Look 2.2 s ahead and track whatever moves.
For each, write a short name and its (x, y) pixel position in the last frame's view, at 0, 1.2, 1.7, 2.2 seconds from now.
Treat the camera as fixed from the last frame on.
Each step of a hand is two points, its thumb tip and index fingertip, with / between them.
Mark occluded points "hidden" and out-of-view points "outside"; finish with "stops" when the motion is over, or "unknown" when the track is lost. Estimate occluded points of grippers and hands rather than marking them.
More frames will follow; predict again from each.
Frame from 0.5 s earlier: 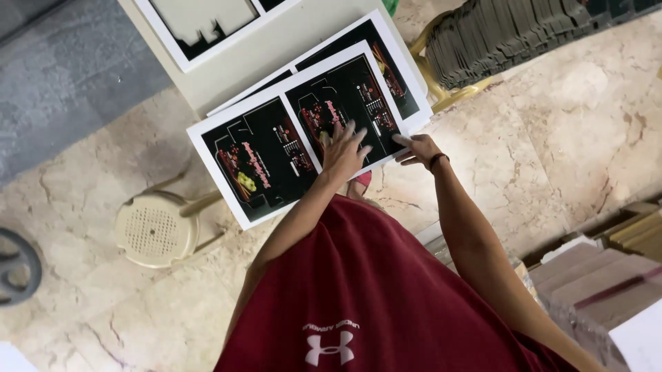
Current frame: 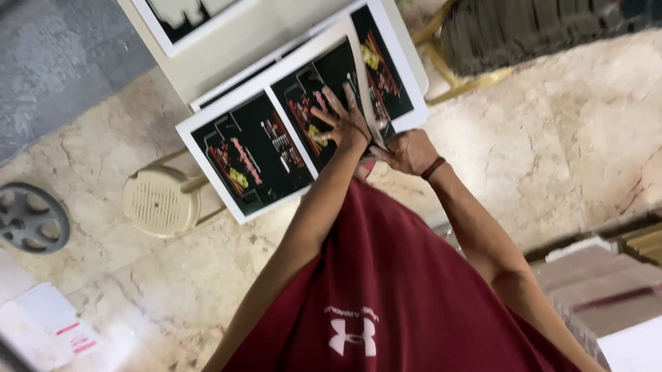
black printed sheets with white borders: (292, 132) (300, 144) (302, 142) (293, 134)
left hand: (376, 124)/(345, 86) (349, 154)/(374, 121) (338, 153)/(374, 144) (336, 138)/(359, 119)
right hand: (375, 149)/(398, 155) (358, 160)/(353, 174) (351, 157)/(353, 173) (344, 150)/(343, 158)

